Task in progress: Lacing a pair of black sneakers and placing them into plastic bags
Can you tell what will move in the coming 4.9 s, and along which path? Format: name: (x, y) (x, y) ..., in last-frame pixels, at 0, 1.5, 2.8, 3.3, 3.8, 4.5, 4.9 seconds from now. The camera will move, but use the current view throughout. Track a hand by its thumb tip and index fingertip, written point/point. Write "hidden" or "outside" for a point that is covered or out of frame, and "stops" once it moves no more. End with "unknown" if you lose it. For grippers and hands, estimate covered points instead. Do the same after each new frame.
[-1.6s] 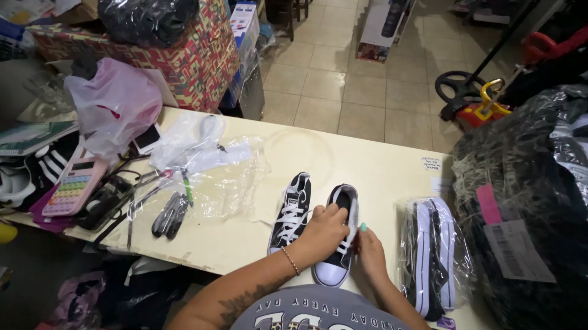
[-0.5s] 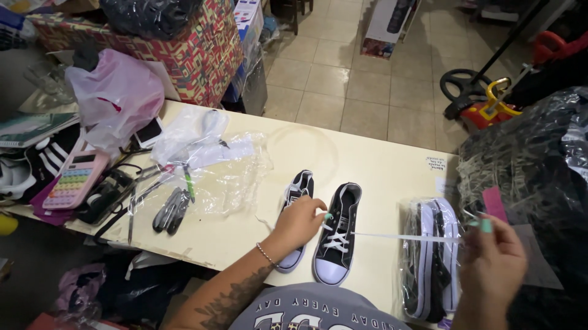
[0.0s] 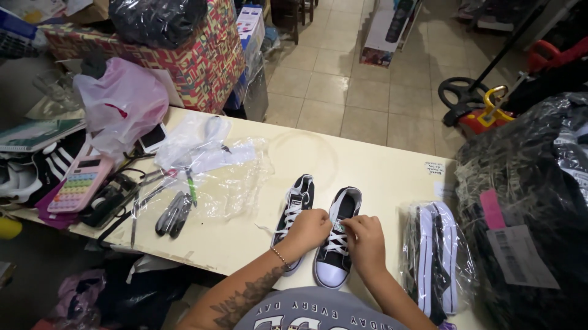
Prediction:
left hand: (326, 223)/(318, 230) (283, 200)/(288, 211) (349, 226)/(349, 228) (352, 221)/(351, 228) (352, 221)/(349, 222) (343, 218)/(331, 191) (320, 210)/(321, 204)
right hand: (346, 227)/(342, 222) (353, 227)/(350, 217) (358, 226)/(355, 231) (359, 228)/(358, 235) (359, 225)/(356, 231) (395, 228)/(385, 224) (466, 220)/(461, 225)

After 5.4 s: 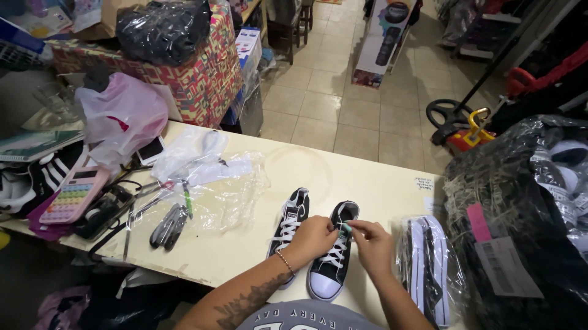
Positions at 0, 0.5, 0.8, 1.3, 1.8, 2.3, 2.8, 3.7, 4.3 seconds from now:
left hand: (337, 232)/(327, 240) (324, 228)/(321, 235) (325, 226)/(323, 235) (318, 222)/(322, 224) (288, 199)/(290, 205) (327, 208)/(329, 220) (353, 223)/(362, 215) (345, 228)/(342, 234) (328, 222)/(325, 216)
right hand: (350, 228)/(349, 223) (343, 229)/(339, 228) (340, 230)/(337, 228) (348, 235)/(341, 223) (354, 230)/(359, 219) (358, 234)/(354, 233) (360, 239)/(357, 236) (361, 236)/(360, 244) (425, 237)/(424, 239)

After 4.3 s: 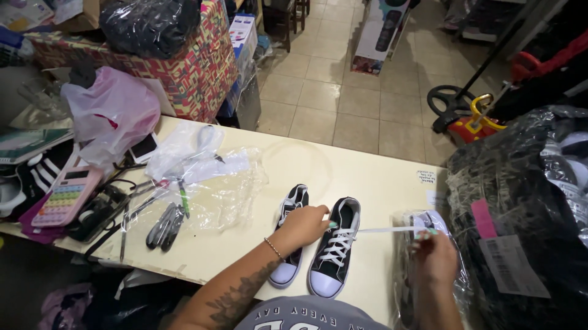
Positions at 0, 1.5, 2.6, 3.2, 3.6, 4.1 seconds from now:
black canvas sneaker: (335, 247) (334, 251) (348, 255) stops
white shoelace: (340, 243) (338, 244) (350, 249) stops
left hand: (328, 221)/(325, 215) (347, 226)/(347, 223) (350, 224)/(353, 224) (340, 258)/(351, 239) (348, 248)/(345, 253) (345, 203)/(350, 204)
right hand: (428, 234)/(427, 237) (339, 254)/(355, 220) (334, 287)/(379, 248) (370, 257)/(367, 254) (366, 237)/(367, 241) (365, 218)/(363, 218)

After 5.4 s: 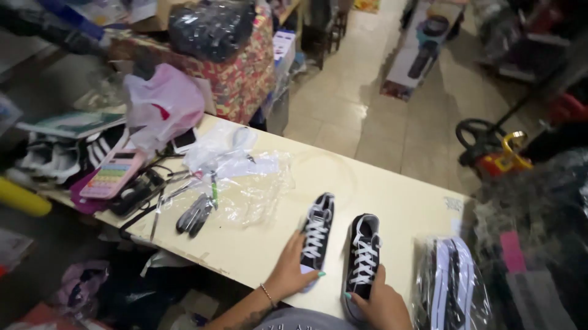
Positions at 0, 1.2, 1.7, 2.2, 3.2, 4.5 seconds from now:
black canvas sneaker: (363, 261) (350, 259) (376, 250) (292, 263) (264, 194) (280, 192)
black canvas sneaker: (315, 240) (304, 240) (304, 240) (304, 240) (304, 240) (330, 259)
white shoelace: (364, 259) (352, 251) (383, 243) (292, 269) (256, 198) (281, 191)
clear plastic bag: (234, 194) (265, 190) (247, 206) (238, 211) (248, 209) (283, 203)
left hand: (325, 274)/(309, 230) (251, 213)/(269, 192) (240, 222)/(257, 214) (224, 242)/(242, 207) (248, 271)/(271, 238) (298, 253)/(319, 230)
right hand: (350, 294)/(378, 267) (356, 268)/(385, 222) (381, 286)/(384, 276) (315, 308)/(326, 259) (286, 249)/(282, 229) (346, 266)/(346, 256)

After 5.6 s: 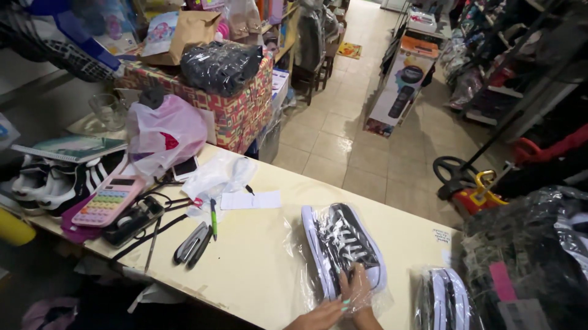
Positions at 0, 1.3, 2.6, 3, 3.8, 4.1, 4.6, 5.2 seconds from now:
black canvas sneaker: (355, 246) (362, 241) (370, 268) (380, 280) (368, 285) stops
black canvas sneaker: (318, 253) (331, 240) (339, 249) (351, 253) stops
clear plastic bag: (338, 258) (337, 256) (345, 257) (357, 263) (345, 262) (345, 262) (348, 263) (350, 261)
left hand: outside/(348, 305) outside (320, 289)/(336, 288) (307, 300)/(314, 298) (292, 289)/(286, 304) (290, 288)/(288, 300) (291, 290)/(272, 296) (288, 291)/(290, 300)
right hand: (343, 270)/(349, 264) (326, 281)/(328, 261) outside/(324, 327) (307, 306)/(307, 301) (288, 273)/(289, 270) (295, 272)/(288, 265) (300, 296)/(288, 285) (300, 291)/(291, 279)

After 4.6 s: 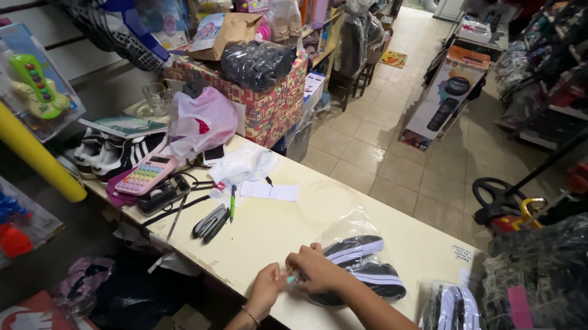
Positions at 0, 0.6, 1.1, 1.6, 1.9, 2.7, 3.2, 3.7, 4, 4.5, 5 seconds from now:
black canvas sneaker: (367, 283) (367, 283) (367, 283) (364, 275) (365, 279) (364, 286) (352, 305) (352, 305) (352, 305) (352, 305) (365, 301)
black canvas sneaker: (353, 251) (353, 251) (353, 251) (337, 252) (337, 259) (342, 261) (340, 270) stops
clear plastic bag: (352, 260) (353, 258) (352, 263) (343, 259) (343, 262) (344, 267) (335, 278) (337, 278) (337, 277) (342, 280) (350, 279)
left hand: (294, 279)/(274, 281) (289, 277)/(289, 285) (298, 287)/(283, 286) (306, 296)/(290, 295) (305, 299)/(292, 302) (299, 306)/(297, 292) (274, 293)/(265, 299) (277, 299)/(266, 303) (271, 294)/(267, 300) (273, 292)/(277, 285) (291, 318)/(294, 304)
right hand: (299, 283)/(289, 271) (300, 279)/(293, 267) (309, 279)/(291, 258) (307, 284)/(308, 284) (310, 308)/(311, 299) (284, 307)/(291, 300) (277, 280)/(277, 282) (272, 284)/(271, 285) (275, 281)/(276, 283) (283, 278)/(279, 269) (279, 315)/(283, 299)

